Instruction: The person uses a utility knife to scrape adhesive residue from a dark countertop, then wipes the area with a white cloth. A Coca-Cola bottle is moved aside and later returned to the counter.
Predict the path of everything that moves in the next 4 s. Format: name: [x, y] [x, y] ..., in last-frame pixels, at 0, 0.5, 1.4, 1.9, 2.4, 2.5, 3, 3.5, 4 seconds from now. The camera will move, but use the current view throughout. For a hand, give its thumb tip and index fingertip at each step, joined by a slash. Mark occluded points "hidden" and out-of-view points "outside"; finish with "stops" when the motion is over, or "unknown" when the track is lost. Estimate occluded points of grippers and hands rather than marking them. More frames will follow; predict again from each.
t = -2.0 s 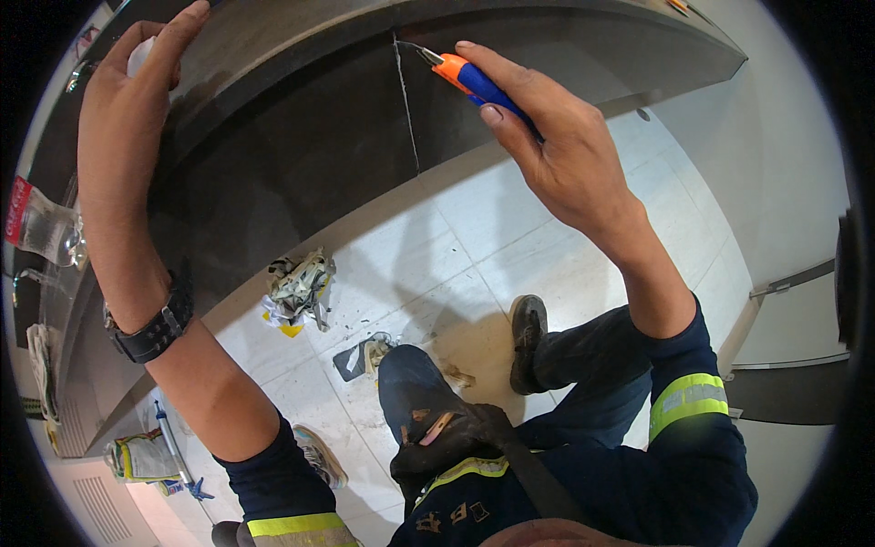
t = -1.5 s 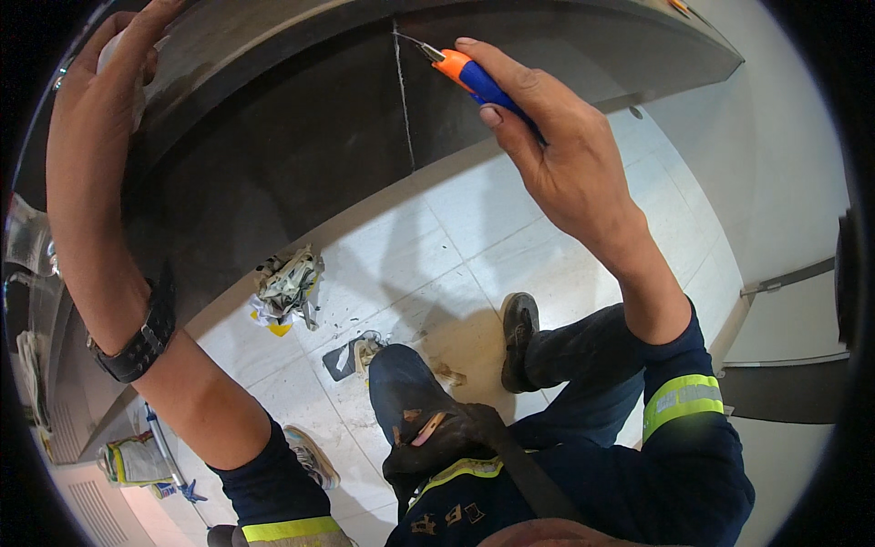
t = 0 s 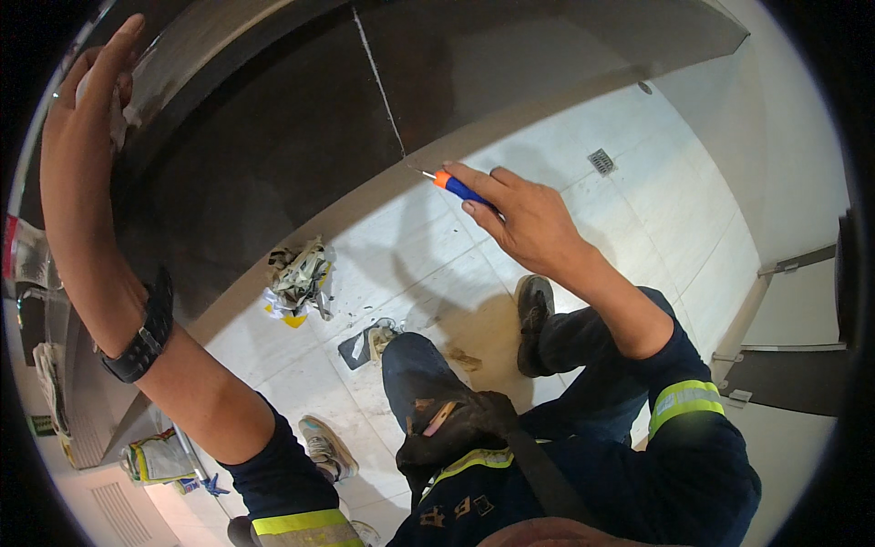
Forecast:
orange and blue utility knife: [462, 190] [384, 209] [358, 201] [386, 252] [403, 213] [401, 208] [401, 227] [341, 169] [333, 156]
white cloth: [115, 116] [101, 129] [333, 181] [377, 210] [373, 206] [369, 202] [379, 207] [300, 136] [296, 110]
left hand: [123, 78]/[133, 28] [93, 101]/[107, 43] [366, 154]/[341, 178] [389, 193]/[366, 208] [401, 187]/[375, 193] [398, 183]/[373, 190] [408, 194]/[386, 204] [348, 106]/[315, 122] [339, 76]/[308, 109]
right hand: [469, 205]/[454, 166] [379, 236]/[385, 201] [342, 227]/[340, 184] [372, 251]/[361, 223] [395, 226]/[386, 192] [393, 223]/[383, 190] [390, 237]/[380, 209] [323, 200]/[332, 128] [312, 189]/[323, 122]

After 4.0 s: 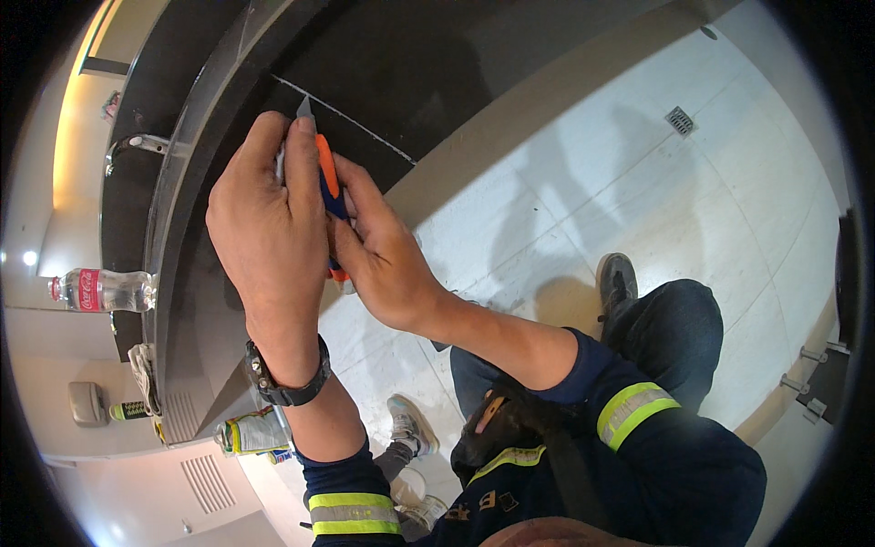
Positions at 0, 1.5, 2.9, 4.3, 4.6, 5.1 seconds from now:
orange and blue utility knife: [331, 189] [390, 64] [537, 214] [516, 264] [513, 263] [507, 276]
white cloth: [282, 164] [147, 163] hidden [370, 144] [417, 166] [401, 161]
left hand: [305, 125]/[297, 156] [161, 131]/[159, 141] [117, 226]/[109, 204] [372, 151]/[365, 135] [417, 181]/[415, 166] [406, 179]/[408, 167]
right hand: [320, 220]/[323, 155] [398, 88]/[356, 38] [545, 227]/[526, 200] [528, 274]/[515, 256] [524, 272]/[520, 256] [522, 282]/[517, 267]

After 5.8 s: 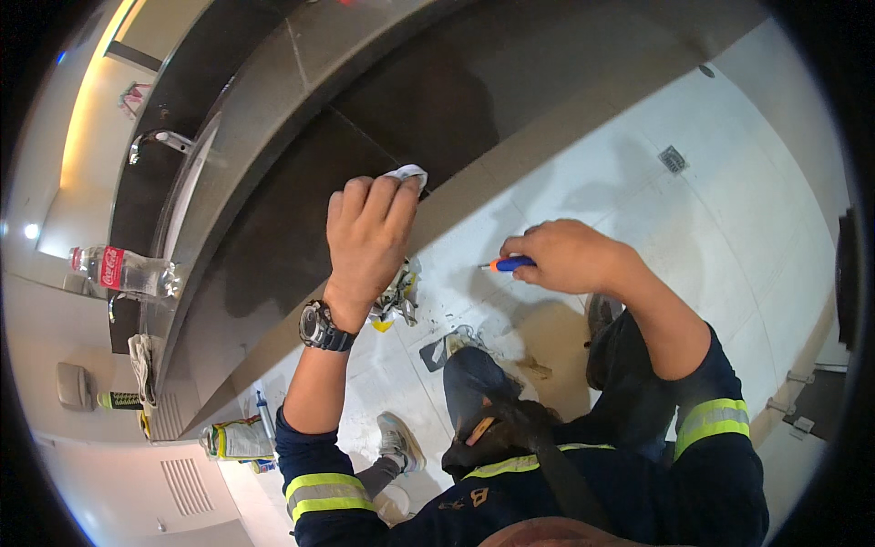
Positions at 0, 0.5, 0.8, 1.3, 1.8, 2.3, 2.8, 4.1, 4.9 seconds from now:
orange and blue utility knife: [515, 264] [517, 273] [512, 272] [469, 224] [455, 220] [449, 220] [453, 219] [481, 207] [458, 219]
white cloth: [407, 176] [316, 143] [355, 138] [211, 137] [206, 144] [201, 149] [202, 146] [232, 132] [222, 138]
left hand: [408, 196]/[413, 184] [319, 158]/[318, 137] [356, 168]/[358, 154] [201, 137]/[198, 131] [196, 150]/[195, 144] [193, 155]/[190, 147] [196, 152]/[193, 148] [219, 134]/[223, 126] [211, 140]/[212, 139]
right hand: [524, 272]/[520, 259] [524, 282]/[518, 267] [518, 279]/[508, 260] [469, 216]/[458, 207] [453, 226]/[446, 207] [450, 224]/[439, 209] [456, 224]/[445, 207] [478, 226]/[482, 195] [449, 234]/[453, 189]

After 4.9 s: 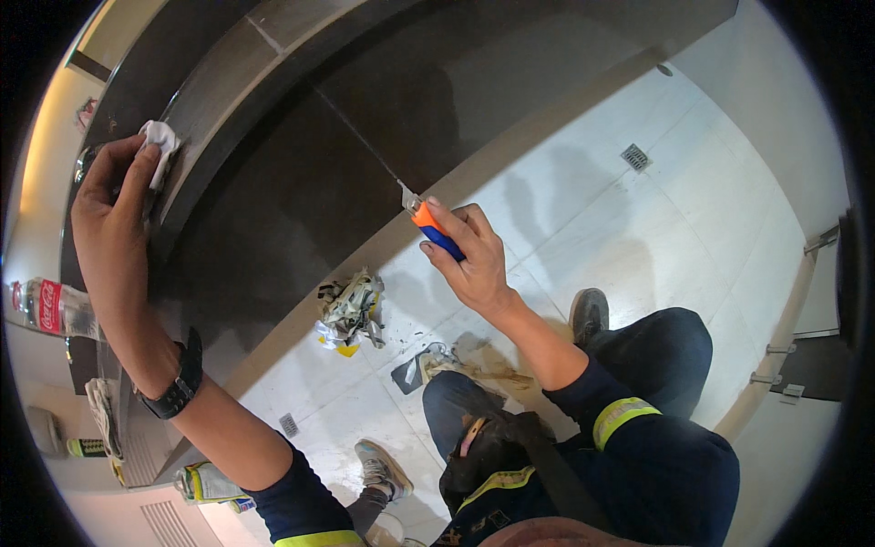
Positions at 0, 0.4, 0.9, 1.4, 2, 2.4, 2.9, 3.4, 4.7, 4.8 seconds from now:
orange and blue utility knife: [435, 230] [425, 227] [444, 227] [335, 198] [338, 211] [387, 246] [422, 104] [418, 92] [427, 124] [423, 131]
right hand: [424, 248]/[429, 197] [417, 247]/[416, 196] [426, 255]/[430, 191] [325, 245]/[326, 146] [330, 249]/[339, 163] [376, 276]/[381, 213] [445, 136]/[400, 70] [441, 121]/[395, 65] [468, 162]/[403, 91] [467, 162]/[397, 94]

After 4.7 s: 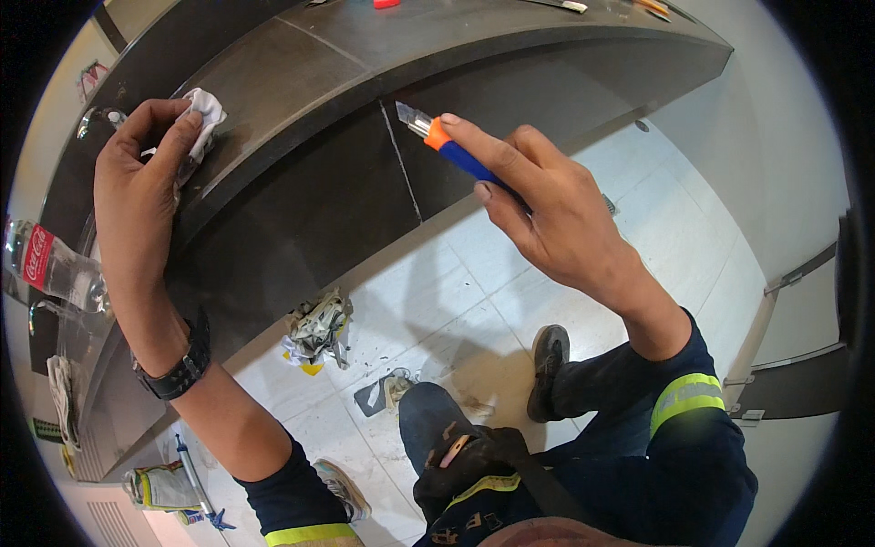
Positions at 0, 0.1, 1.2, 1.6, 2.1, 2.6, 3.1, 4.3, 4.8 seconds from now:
orange and blue utility knife: [462, 156] [458, 161] [463, 162] [448, 156] [467, 234] [457, 147] [460, 196] [422, 213] [403, 193]
right hand: [486, 193]/[450, 125] [486, 192]/[447, 126] [480, 198]/[450, 130] [474, 187]/[437, 124] [487, 258]/[461, 204] [477, 175]/[443, 112] [483, 224]/[457, 161] [413, 243]/[415, 175] [400, 232]/[406, 161]

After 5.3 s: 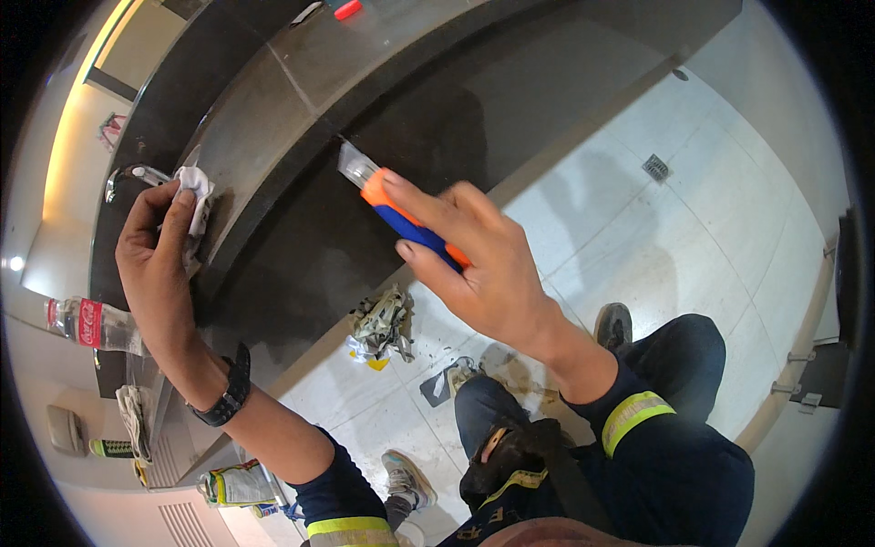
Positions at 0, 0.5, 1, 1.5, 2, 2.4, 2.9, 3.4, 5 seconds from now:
orange and blue utility knife: [402, 216] [417, 228] [413, 223] [554, 203] [553, 197] [568, 195] [579, 193] [586, 192] [466, 256]
white cloth: [197, 191] [196, 188] [184, 187] [315, 158] [336, 141] [359, 128] [439, 205] [426, 215] hidden
left hand: [183, 191]/[186, 186] [182, 191]/[184, 183] [167, 190]/[163, 183] [334, 183]/[308, 170] [362, 177]/[345, 164] [386, 169]/[378, 157] [448, 224]/[444, 216] [446, 229]/[438, 223] [462, 253]/[463, 270]
right hand: [410, 251]/[387, 175] [420, 257]/[401, 186] [420, 262]/[404, 191] [542, 223]/[554, 174] [542, 216]/[557, 166] [559, 203]/[574, 161] [577, 197]/[590, 157] [580, 197]/[595, 156] [475, 266]/[458, 257]

